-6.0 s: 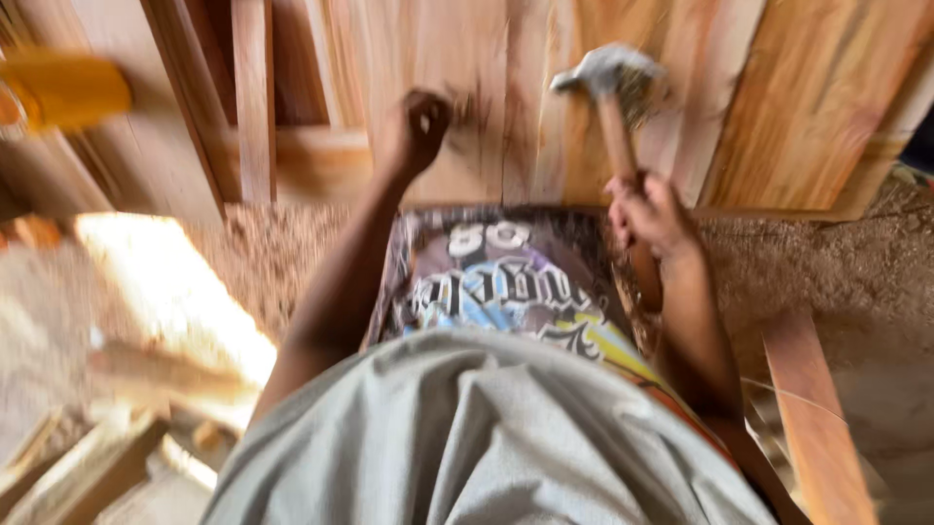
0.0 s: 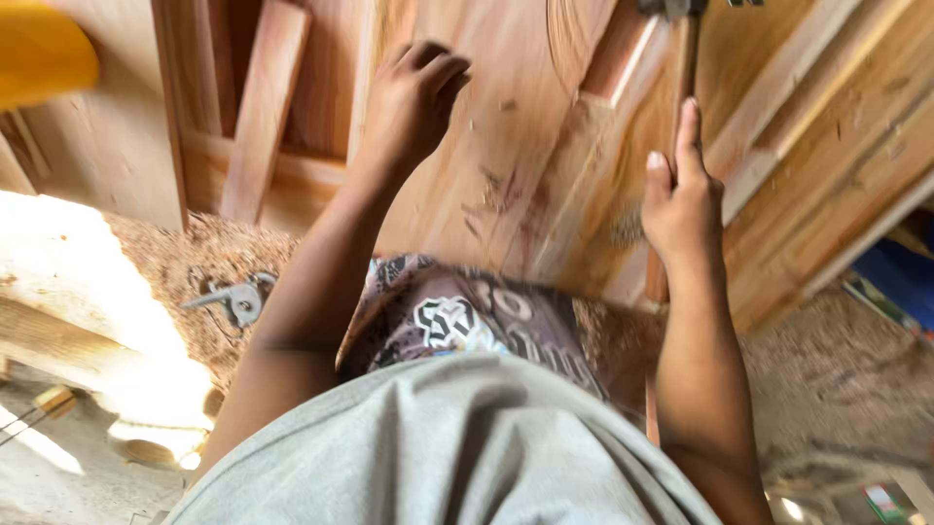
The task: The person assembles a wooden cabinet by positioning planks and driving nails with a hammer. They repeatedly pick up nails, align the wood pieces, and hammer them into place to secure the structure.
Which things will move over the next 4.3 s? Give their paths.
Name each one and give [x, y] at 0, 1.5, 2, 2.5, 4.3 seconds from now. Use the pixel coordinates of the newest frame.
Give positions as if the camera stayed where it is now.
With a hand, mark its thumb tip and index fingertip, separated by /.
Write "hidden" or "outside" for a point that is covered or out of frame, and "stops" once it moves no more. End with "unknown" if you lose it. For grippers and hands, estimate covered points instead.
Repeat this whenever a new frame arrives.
claw hammer with wooden handle: [686, 95] [425, 266] [452, 263] [555, 262] [569, 240]
right hand: [660, 149]/[700, 92] [482, 312]/[442, 283] [486, 330]/[465, 293] [512, 304]/[521, 273] [594, 300]/[597, 262]

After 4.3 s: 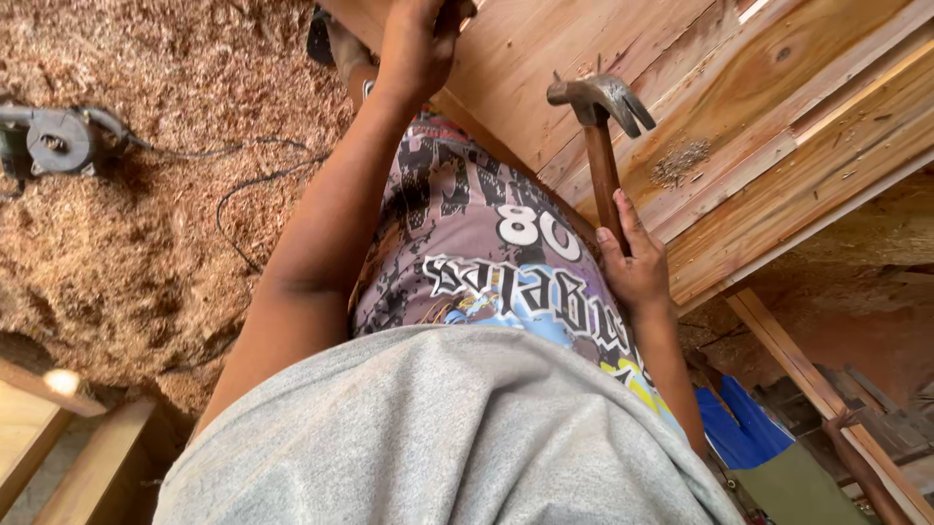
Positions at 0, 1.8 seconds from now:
claw hammer with wooden handle: [601, 163] [648, 152]
left hand: [459, 4]/outside [489, 58]/[493, 44]
right hand: [601, 232]/[621, 193] [620, 230]/[631, 204]

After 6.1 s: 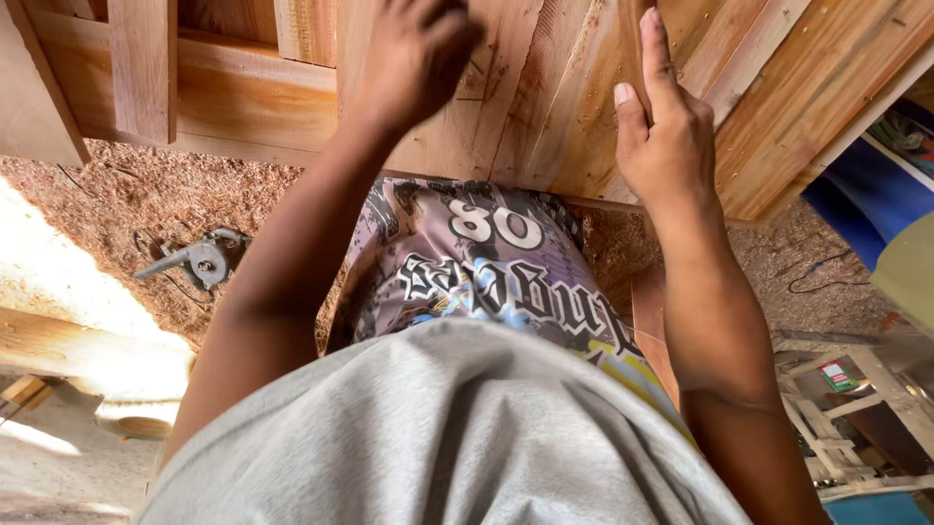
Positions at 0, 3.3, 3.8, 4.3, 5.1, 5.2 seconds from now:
claw hammer with wooden handle: [636, 44] outside outside [609, 146] [578, 198] [590, 190]
right hand: [625, 89]/[661, 15] outside [678, 36]/outside [574, 170]/[575, 164] [563, 240]/[568, 240] [572, 232]/[580, 231]

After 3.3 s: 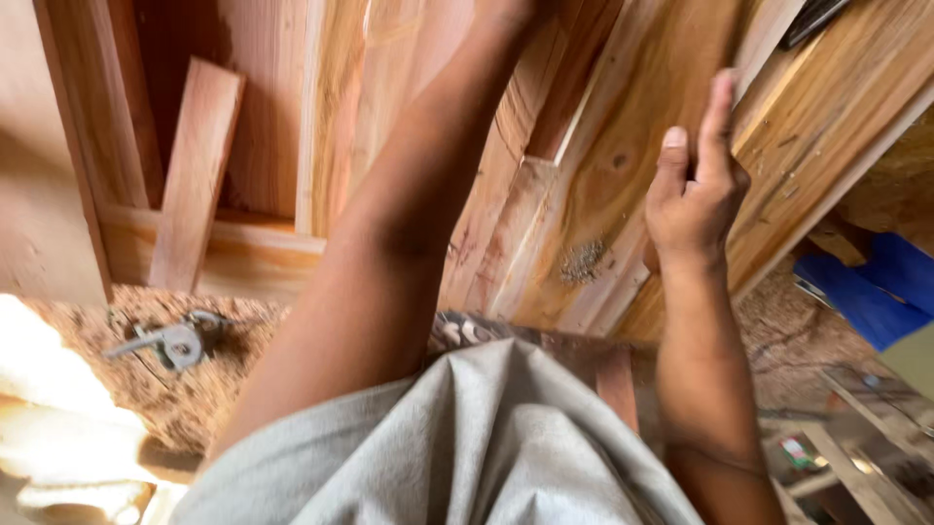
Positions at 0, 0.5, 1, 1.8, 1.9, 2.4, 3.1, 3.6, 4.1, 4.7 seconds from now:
claw hammer with wooden handle: [725, 51] [650, 175] [566, 281] [544, 308] [555, 301] [619, 240] [578, 294] [563, 294] [561, 284] [541, 281]
right hand: [670, 128]/[725, 82] [614, 210]/[645, 184] [538, 300]/[540, 291] [532, 345]/[536, 342] [540, 337]/[547, 334] [606, 280]/[616, 292] [547, 307]/[551, 315] [529, 308]/[526, 318] [513, 278]/[516, 287] [500, 291]/[500, 296]

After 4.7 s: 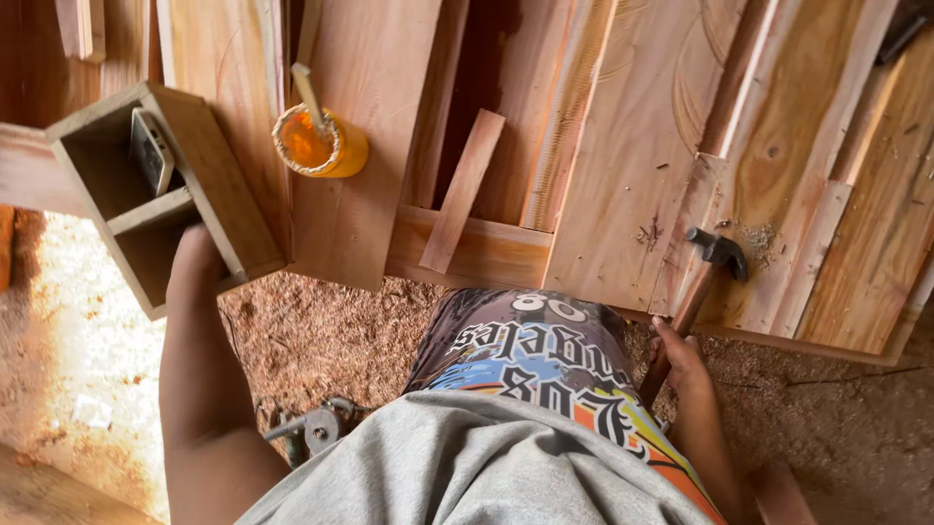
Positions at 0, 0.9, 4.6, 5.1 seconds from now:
claw hammer with wooden handle: [692, 302] [691, 304] [798, 18] [778, 29]
left hand: [229, 210]/[246, 214] [74, 255]/[86, 247] unknown
right hand: [653, 316]/[650, 327] [659, 327]/[662, 334] [789, 15]/outside [757, 71]/[787, 29]

